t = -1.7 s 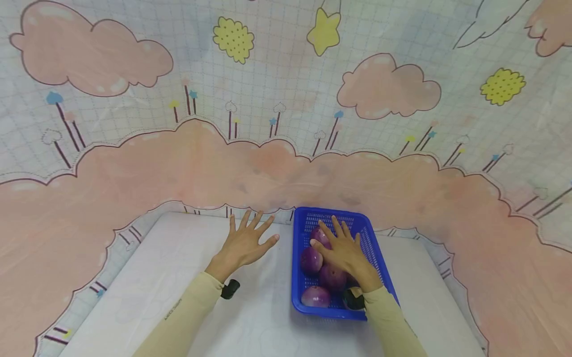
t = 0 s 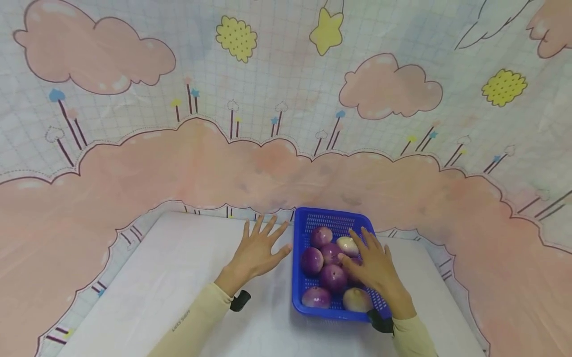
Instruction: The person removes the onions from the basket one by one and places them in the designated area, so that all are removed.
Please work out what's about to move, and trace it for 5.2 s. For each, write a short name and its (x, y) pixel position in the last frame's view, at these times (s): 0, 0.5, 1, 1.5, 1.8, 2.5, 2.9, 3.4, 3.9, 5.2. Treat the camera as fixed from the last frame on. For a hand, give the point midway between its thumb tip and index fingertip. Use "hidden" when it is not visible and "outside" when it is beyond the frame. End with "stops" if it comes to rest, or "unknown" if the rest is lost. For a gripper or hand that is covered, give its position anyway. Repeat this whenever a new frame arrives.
purple and white onion: (316, 298) (316, 298) (316, 298) (316, 298) (316, 298) (316, 298) (316, 298) (318, 297) (319, 297) (308, 262)
right hand: (340, 242) (358, 247) (375, 257) (380, 264) (378, 269) stops

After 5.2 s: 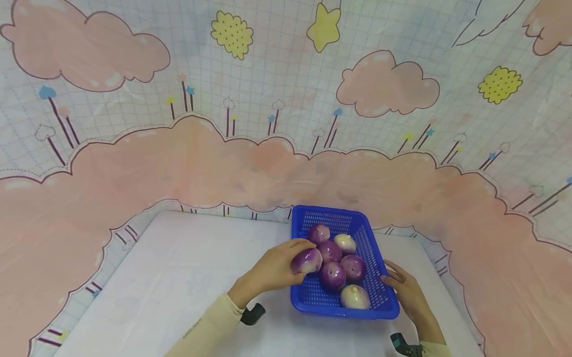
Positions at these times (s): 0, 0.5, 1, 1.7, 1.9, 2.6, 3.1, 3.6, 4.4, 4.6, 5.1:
purple and white onion: (307, 261) (276, 251) (259, 244) (262, 235) stops
left hand: (304, 261) (276, 251) (256, 244) (259, 232) (263, 230) (259, 230) (254, 233) (252, 235) (250, 231) (255, 230) (274, 230)

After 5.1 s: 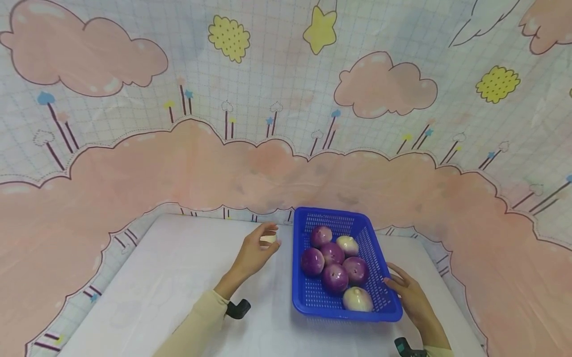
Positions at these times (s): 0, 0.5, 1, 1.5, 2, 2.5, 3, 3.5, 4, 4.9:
purple and white onion: (312, 262) (312, 262) (312, 262) (312, 262) (313, 263) (314, 267) (318, 264) (321, 262) (319, 259) (290, 243)
left hand: (273, 232) (292, 233) (311, 243) (319, 250) (317, 259) (312, 270) (319, 266) (321, 264) (318, 260) (289, 245)

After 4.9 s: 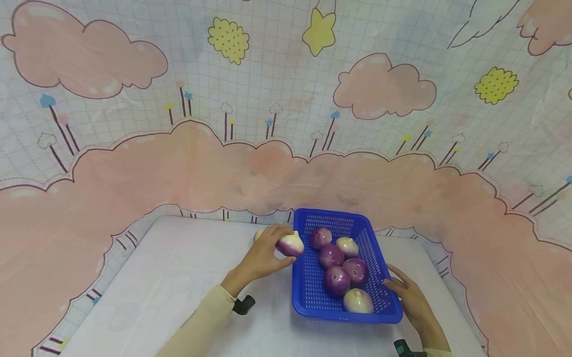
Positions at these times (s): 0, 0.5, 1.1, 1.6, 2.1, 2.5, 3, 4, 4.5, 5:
purple and white onion: (290, 244) (270, 243) (249, 239) (241, 234) (242, 231) (242, 234) (240, 235) stops
left hand: (288, 246) (268, 245) (247, 238) (238, 233) (238, 230) (239, 229) (235, 233) (235, 231) (244, 236) (261, 242)

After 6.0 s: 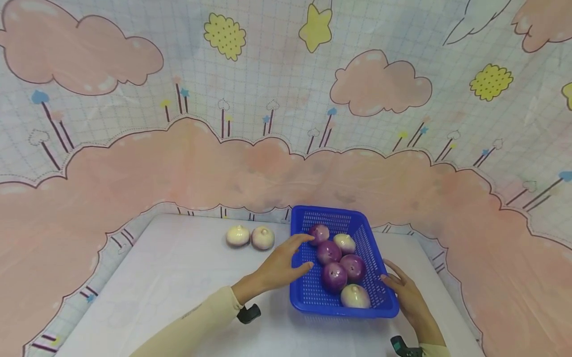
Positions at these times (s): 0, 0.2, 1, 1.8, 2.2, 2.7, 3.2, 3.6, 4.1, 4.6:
large pale onion: (355, 297) (355, 297) (355, 297) (355, 297) (357, 297) (356, 297) (354, 297) (356, 295) (355, 288) (351, 283)
left hand: (307, 251) (321, 260) (344, 279) (355, 288) (357, 296) (352, 295) (348, 294) (350, 294) (349, 283) (345, 277)

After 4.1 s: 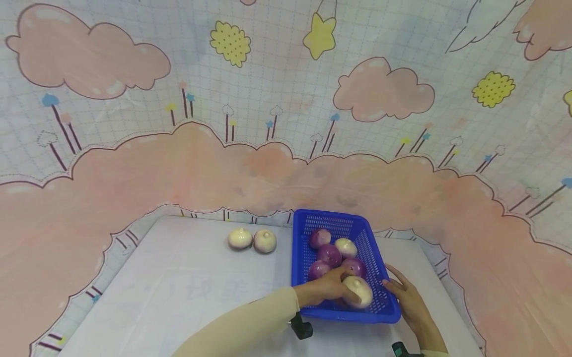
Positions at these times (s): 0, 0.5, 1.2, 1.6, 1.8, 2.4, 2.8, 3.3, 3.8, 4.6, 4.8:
large pale onion: (357, 293) (353, 287) (336, 274) (328, 263) (317, 257) (288, 248) (273, 252) (264, 257) (261, 262) stops
left hand: (351, 287) (347, 282) (330, 269) (320, 259) (310, 253) (282, 245) (266, 249) (258, 254) (257, 259) (253, 256) (251, 250)

